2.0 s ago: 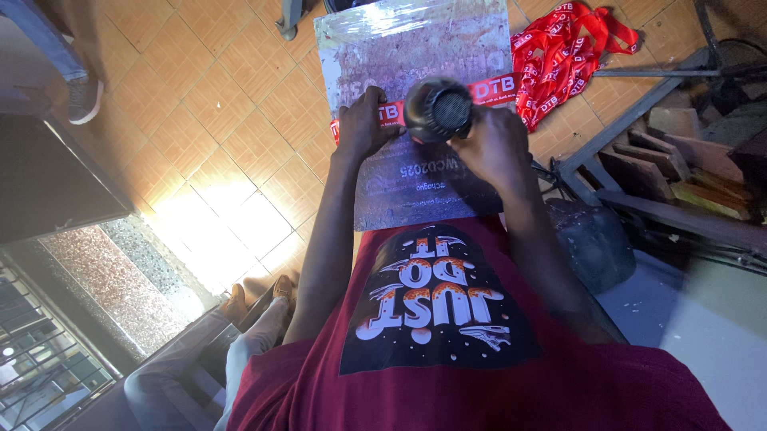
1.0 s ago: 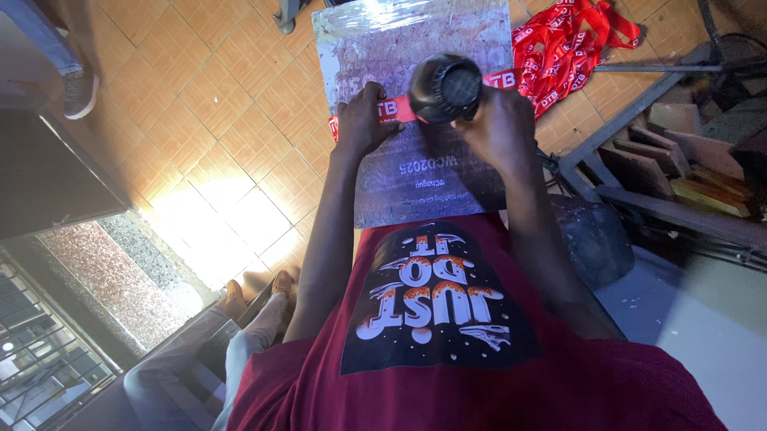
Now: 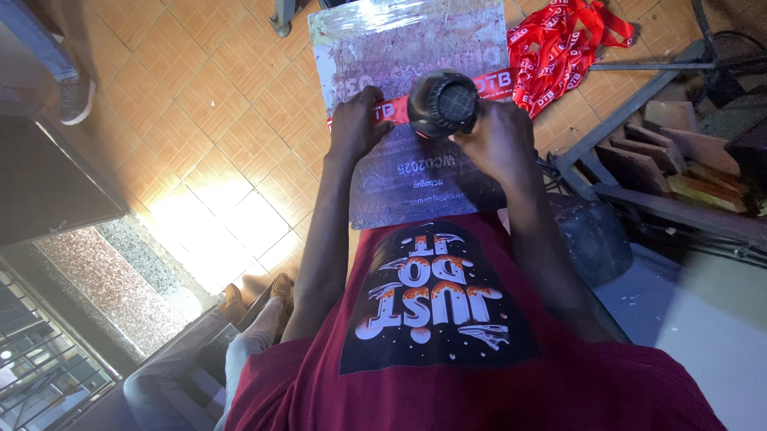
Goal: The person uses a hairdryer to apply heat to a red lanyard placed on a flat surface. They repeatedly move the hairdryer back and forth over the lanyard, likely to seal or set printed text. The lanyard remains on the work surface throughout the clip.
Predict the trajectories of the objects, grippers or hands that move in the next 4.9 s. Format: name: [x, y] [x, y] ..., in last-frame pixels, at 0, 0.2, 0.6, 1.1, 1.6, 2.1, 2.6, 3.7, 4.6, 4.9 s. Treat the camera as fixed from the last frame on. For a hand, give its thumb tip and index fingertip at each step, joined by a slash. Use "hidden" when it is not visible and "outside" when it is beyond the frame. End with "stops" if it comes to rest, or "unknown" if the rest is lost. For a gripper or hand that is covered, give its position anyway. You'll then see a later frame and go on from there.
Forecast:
black hairdryer: [442, 105] [440, 97] [494, 85] [446, 87] [480, 83] [437, 95] [472, 95] [474, 93] [480, 78] [497, 79]
red printed lanyard: [399, 110] [400, 109] [430, 103] [404, 103] [421, 102] [395, 107] [418, 102] [418, 100] [425, 99] [428, 101]
left hand: [388, 127]/[381, 98] [398, 122]/[392, 91] [398, 108]/[399, 100] [397, 108]/[392, 93] [388, 116]/[376, 103] [391, 120]/[375, 101] [391, 126]/[374, 101] [390, 125]/[373, 101] [411, 109]/[400, 91] [399, 108]/[391, 106]
right hand: [455, 131]/[469, 129] [457, 123]/[471, 120] [499, 117]/[516, 115] [456, 119]/[471, 113] [489, 114]/[499, 110] [448, 125]/[462, 117] [479, 124]/[497, 122] [482, 125]/[498, 120] [483, 110]/[498, 104] [501, 112]/[515, 110]

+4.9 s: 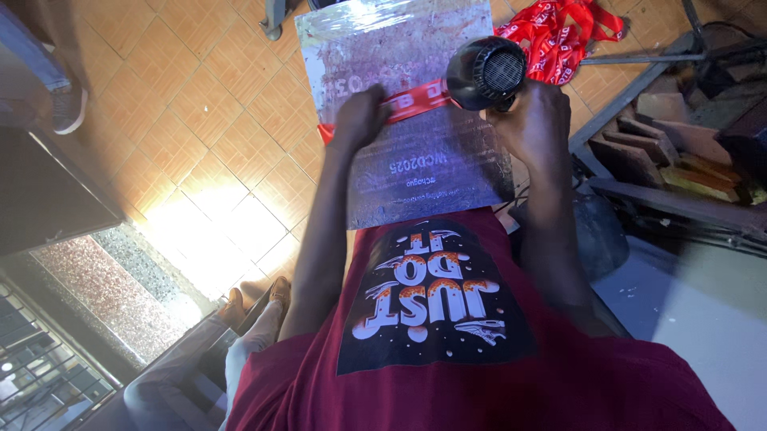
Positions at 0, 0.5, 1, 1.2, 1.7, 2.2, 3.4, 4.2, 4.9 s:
black hairdryer: [484, 75] [422, 87] [467, 78] [461, 79] [433, 88] [444, 95] [455, 89] [440, 90] [444, 81]
red printed lanyard: [418, 99] [383, 107] [410, 97] [409, 97] [394, 104] [401, 100] [406, 98] [400, 103] [400, 103]
left hand: [390, 107]/[381, 105] [376, 107]/[354, 104] [373, 109]/[354, 103] [379, 120]/[354, 103] [376, 130]/[356, 105] [376, 129]/[356, 103] [392, 114]/[382, 96] [386, 108]/[387, 98] [372, 117]/[362, 102]
right hand: [490, 109]/[503, 106] [428, 122]/[449, 107] [474, 108]/[486, 106] [461, 116]/[479, 104] [449, 114]/[462, 110] [457, 123]/[471, 120] [462, 123]/[477, 113] [450, 119]/[467, 117] [446, 113]/[464, 106]

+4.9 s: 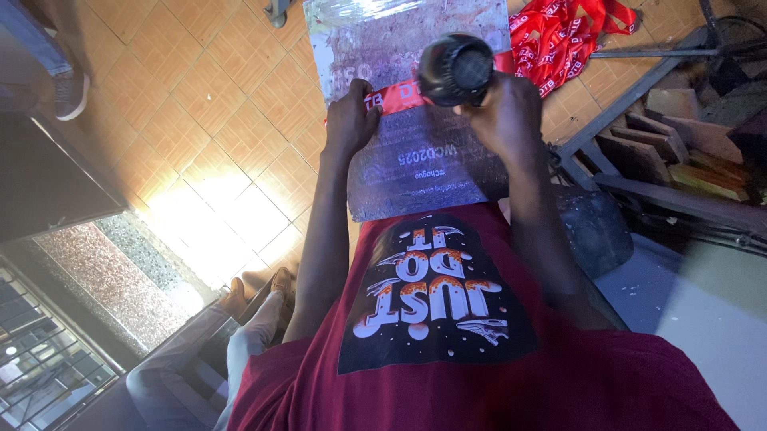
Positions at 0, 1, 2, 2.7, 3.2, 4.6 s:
black hairdryer: [454, 72] [444, 83] [461, 71] [452, 79] [429, 91] [469, 94]
red printed lanyard: [407, 95] [400, 97] [411, 93] [406, 94] [389, 99] [401, 96]
right hand: [455, 105]/[474, 98] [448, 117]/[465, 100] [464, 105]/[480, 97] [456, 110]/[470, 98] [443, 118]/[458, 110] [451, 137]/[464, 116]

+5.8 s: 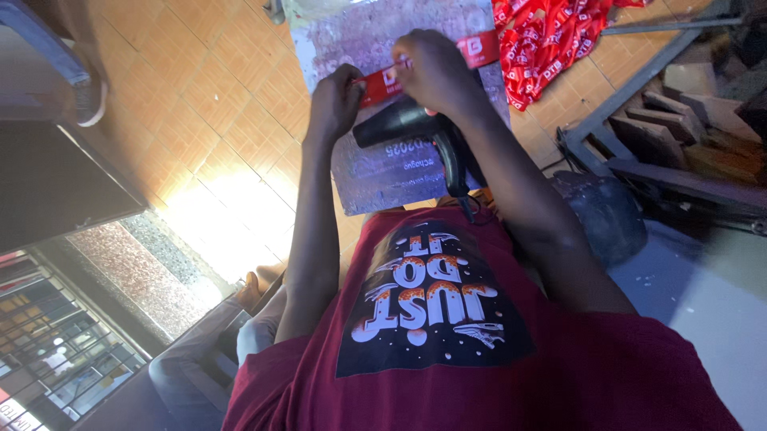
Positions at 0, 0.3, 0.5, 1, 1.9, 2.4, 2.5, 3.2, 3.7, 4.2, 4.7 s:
black hairdryer: [429, 122] [429, 122] [429, 122] [429, 122] [429, 122] [429, 122] [429, 122] [429, 122] [437, 109] [435, 96] [449, 63]
red printed lanyard: [386, 83] [379, 83] [397, 72] [398, 72] [406, 69] [407, 70] [407, 71] [404, 72] [412, 71] [408, 70] [361, 86]
left hand: [358, 85]/[359, 83] [358, 77]/[357, 86] [351, 73]/[351, 81] [361, 82]/[358, 55] [312, 87]/[311, 95] [313, 88]/[312, 99] [314, 93]/[317, 97] [319, 90]/[307, 87] [320, 89]/[306, 85] [322, 87]/[310, 90] [321, 90]/[309, 83]
right hand: [392, 69]/[399, 66] [385, 74]/[392, 79] [420, 62]/[427, 58] [405, 67]/[416, 64] [502, 27]/[497, 28] [499, 26]/[504, 27] [500, 25]/[504, 26] [478, 51]/[471, 53] [443, 143]/[462, 139] [433, 137]/[451, 138] [426, 111]/[439, 90]

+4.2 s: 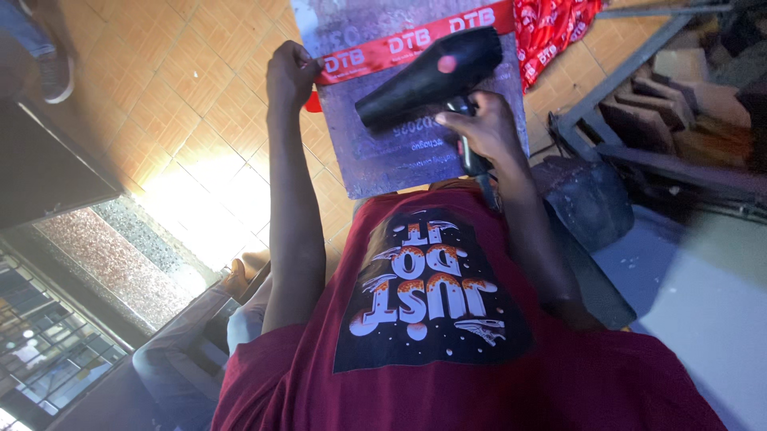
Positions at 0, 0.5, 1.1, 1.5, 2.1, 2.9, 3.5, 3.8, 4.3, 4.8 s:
black hairdryer: [443, 72] [461, 36] [369, 43] [368, 56] [340, 47] [361, 54] [371, 39] [414, 37] [438, 23] [483, 20]
red printed lanyard: [410, 46] [360, 62] [432, 33] [429, 39] [411, 41] [421, 40] [433, 33] [375, 54] [370, 56] [397, 48]
left hand: [318, 61]/[306, 64] [317, 65]/[304, 56] [307, 71]/[304, 55] [310, 72]/[301, 55] [311, 73]/[299, 56] [306, 75]/[302, 57] [315, 67]/[302, 56] [321, 66]/[310, 51] [332, 54]/[322, 47] [328, 59]/[323, 59]
right hand: [439, 117]/[457, 118] [435, 88]/[448, 65] [366, 85]/[383, 76] [371, 96]/[400, 92] [352, 87]/[371, 79] [372, 90]/[388, 83] [378, 78]/[398, 72] [414, 77]/[437, 76] [421, 78]/[454, 17] [470, 68]/[483, 52]

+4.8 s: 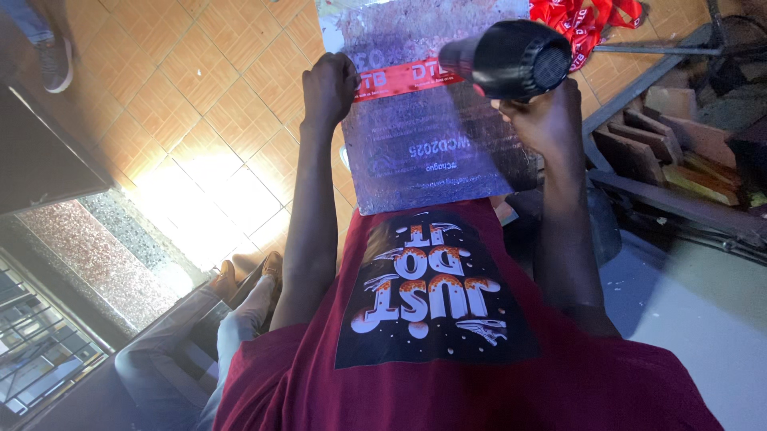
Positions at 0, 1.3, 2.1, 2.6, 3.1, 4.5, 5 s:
black hairdryer: [513, 61] [525, 56] [470, 60] [488, 62] [494, 62] [433, 69] [472, 64]
red printed lanyard: [422, 74] [429, 69] [417, 73] [425, 72] [428, 75] [388, 84] [420, 73]
left hand: [354, 79]/[350, 79] [381, 75]/[366, 64] [382, 75]/[366, 65] [385, 83]/[375, 75] [400, 81]/[389, 85] [373, 83]/[355, 79] [374, 86]/[355, 76]
right hand: [496, 104]/[509, 90] [485, 111]/[509, 81] [471, 98]/[483, 93] [475, 102]/[499, 91] [485, 102]/[506, 91] [438, 107]/[460, 96] [468, 104]/[491, 97]

